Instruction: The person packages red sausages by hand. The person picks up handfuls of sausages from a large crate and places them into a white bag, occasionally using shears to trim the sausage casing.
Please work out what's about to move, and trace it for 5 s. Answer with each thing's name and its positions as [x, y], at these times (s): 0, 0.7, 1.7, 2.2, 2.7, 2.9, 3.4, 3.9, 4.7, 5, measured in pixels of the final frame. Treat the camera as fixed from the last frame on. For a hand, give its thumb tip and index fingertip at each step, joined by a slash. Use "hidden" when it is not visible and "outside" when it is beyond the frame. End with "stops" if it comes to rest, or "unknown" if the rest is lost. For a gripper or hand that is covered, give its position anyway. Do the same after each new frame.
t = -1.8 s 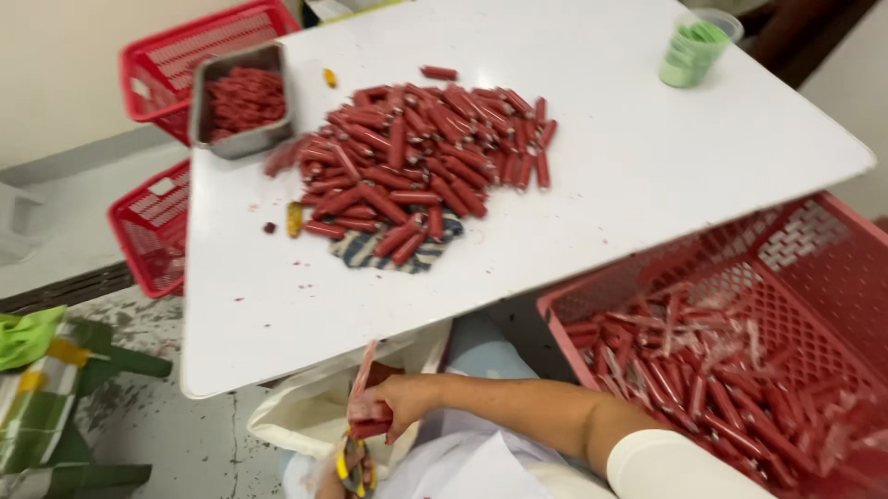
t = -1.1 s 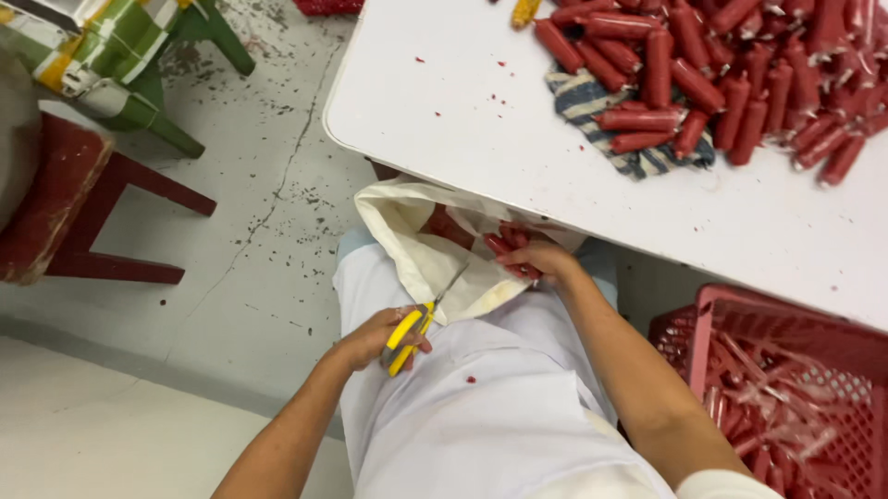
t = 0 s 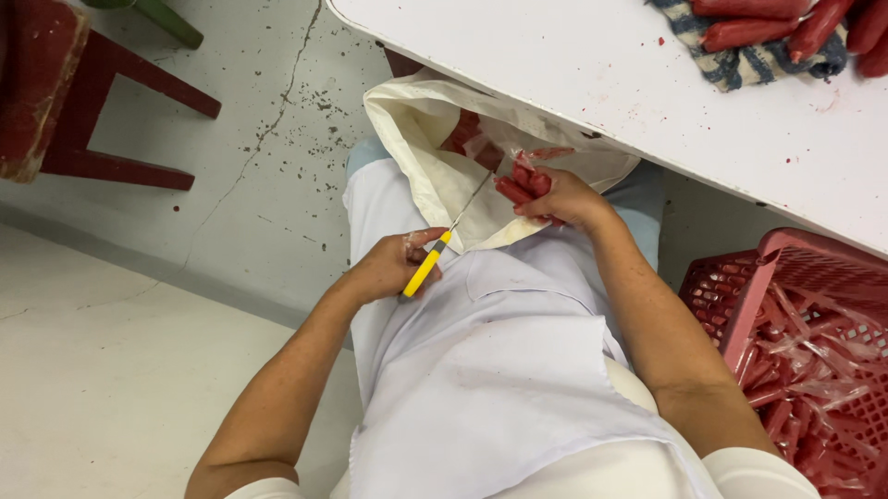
yellow-handled shears: [438, 247] [432, 255] [439, 239] [438, 230] [450, 242] [456, 240] [462, 243] [455, 246] [458, 235] [460, 235]
handful of red sausages: [527, 187] [520, 191] [518, 184] [507, 174] [507, 182] [516, 189] [521, 187] [550, 165] [544, 170] [534, 187]
left hand: [437, 280]/[444, 235] [429, 286]/[442, 242] [427, 263]/[443, 223] [431, 255]/[443, 210] [442, 267]/[458, 214] [461, 268]/[457, 211] [458, 263]/[463, 214] [467, 264]/[473, 207] stops
right hand: [516, 214]/[522, 186] [526, 220]/[523, 186] [535, 207]/[525, 180] [531, 192]/[516, 178] [534, 190]/[514, 186] [535, 212]/[518, 192] [534, 214]/[517, 179] [558, 191]/[549, 154] [554, 201]/[545, 158] [545, 213]/[530, 174]

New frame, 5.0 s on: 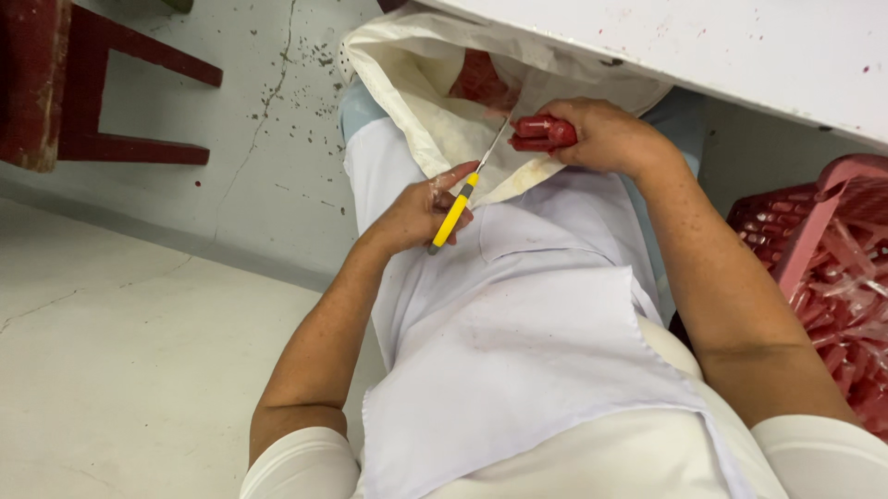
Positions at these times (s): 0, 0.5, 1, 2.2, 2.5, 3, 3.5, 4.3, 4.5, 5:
yellow-handled shears: [463, 194] [452, 183] [445, 172] [458, 138] [457, 138] [464, 137] [464, 136] [468, 137] [467, 139] [461, 145]
handful of red sausages: [542, 133] outside outside hidden hidden hidden hidden hidden hidden hidden
handful of red sausages: hidden hidden hidden outside outside outside outside outside [861, 363] [785, 324]
left hand: [469, 223]/[474, 167] [456, 202]/[455, 150] [448, 195]/[446, 144] [468, 154]/[458, 120] [466, 154]/[458, 120] [473, 151]/[465, 121] [474, 150]/[463, 123] [476, 150]/[469, 128] [476, 151]/[468, 127] [470, 156]/[461, 129]
right hand: [557, 162]/[538, 119] [745, 17]/outside outside [876, 253]/outside outside outside outside outside [837, 370]/[855, 359] [768, 321]/[809, 318]

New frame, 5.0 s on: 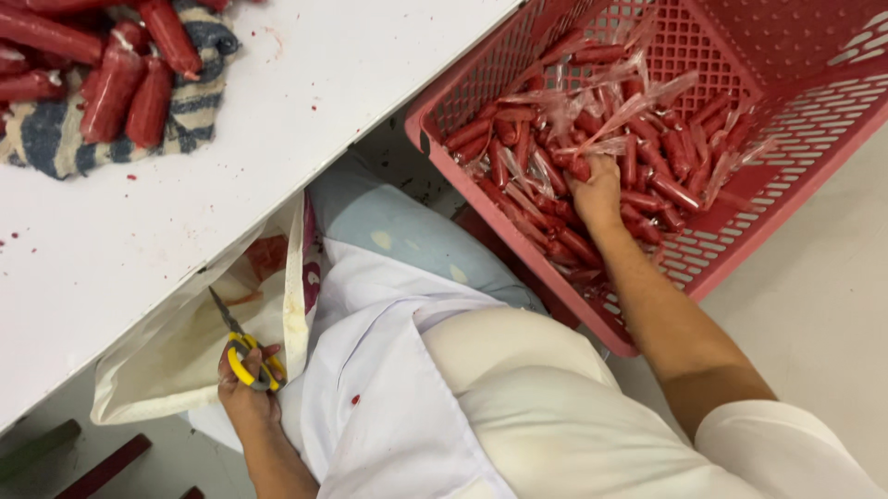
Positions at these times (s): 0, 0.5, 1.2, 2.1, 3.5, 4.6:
yellow-handled shears: [246, 351] [244, 349] [244, 347] outside [268, 460] [265, 466]
handful of red sausages: [576, 164] [572, 153] [566, 144] [224, 369] [247, 338] [255, 351]
left hand: [257, 350]/[236, 341] [256, 348]/[241, 338] [254, 344]/[240, 337] outside/[165, 485] [283, 484]/[265, 434] [281, 491]/[264, 443]
right hand: [567, 174]/[581, 144] [556, 168]/[582, 135] [555, 169]/[569, 125] [232, 393]/[204, 371] [254, 345]/[235, 333] [269, 357]/[244, 348]

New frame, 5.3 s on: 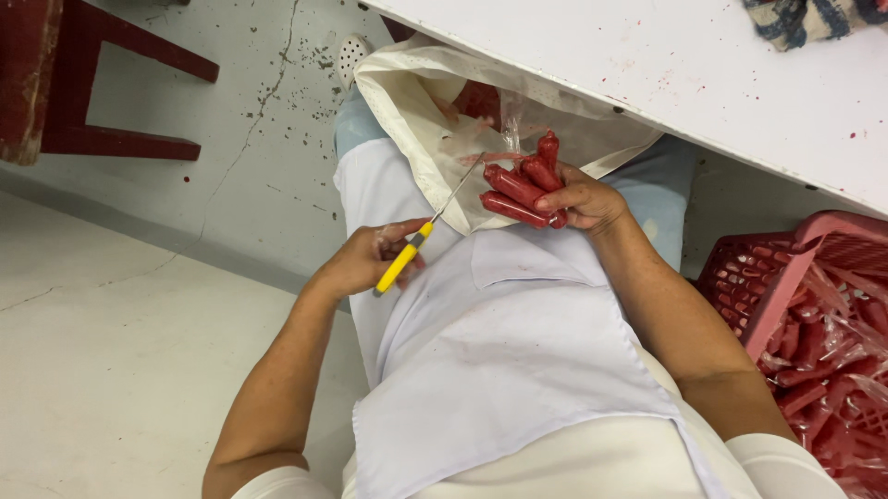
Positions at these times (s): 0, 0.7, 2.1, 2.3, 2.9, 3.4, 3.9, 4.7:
yellow-handled shears: [415, 243] [436, 249] [410, 226] [428, 216] [429, 207] [412, 220] [442, 196] [479, 183]
handful of red sausages: [527, 187] [515, 198] [511, 219] [511, 221] [520, 210] [521, 222] outside outside
left hand: [410, 276]/[426, 226] [429, 280]/[451, 229] [398, 253]/[432, 211] [418, 245]/[447, 198] [417, 240]/[448, 189] [410, 246]/[435, 191] [441, 217]/[451, 166] [479, 203]/[479, 158]
right hand: [529, 213]/[500, 166] [518, 231]/[496, 179] [537, 249]/[487, 193] [537, 250]/[480, 196] [545, 232]/[487, 183] [541, 236]/[492, 199] outside unknown

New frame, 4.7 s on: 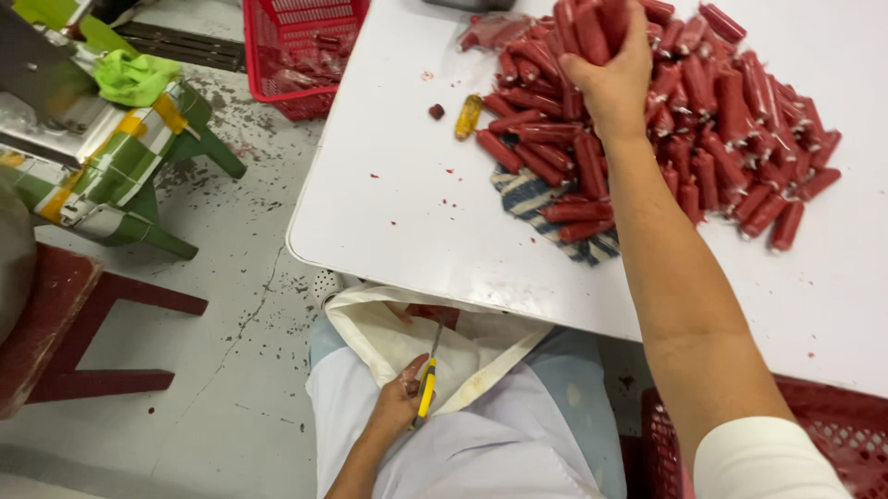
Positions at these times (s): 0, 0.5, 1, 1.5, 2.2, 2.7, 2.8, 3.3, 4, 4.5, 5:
yellow-handled shears: [429, 377] [419, 376] [421, 368] [419, 372] [411, 364] [423, 362] [423, 363] [424, 367] stops
left hand: [431, 395]/[427, 356] [424, 390]/[423, 355] [432, 380]/[425, 345] [429, 381]/[423, 346] [422, 373]/[417, 342] [429, 377]/[425, 348] [430, 376]/[426, 347] [431, 380]/[427, 350] stops
right hand: [563, 57]/outside [496, 108]/[469, 47] [793, 395]/[802, 364] outside outside outside outside [773, 477]/[774, 439] outside outside outside

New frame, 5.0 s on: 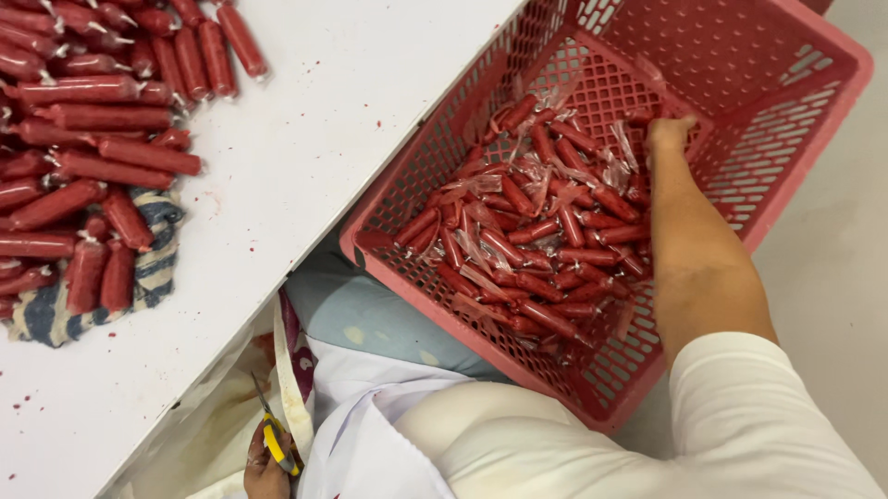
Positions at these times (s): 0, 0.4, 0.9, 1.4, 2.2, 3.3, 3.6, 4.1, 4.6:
handful of red sausages: [666, 108] [613, 107] [617, 116] [630, 54] [581, 113] [539, 155] [557, 158] [533, 163] [504, 198]
right hand: [651, 119]/[682, 113] [628, 132]/[630, 99] [628, 133]/[600, 112] [623, 70]/[639, 15] [579, 129]/[594, 100] [550, 172]/[533, 166] [568, 175]/[551, 139] [533, 173]/[529, 169] [492, 222]/[491, 190]

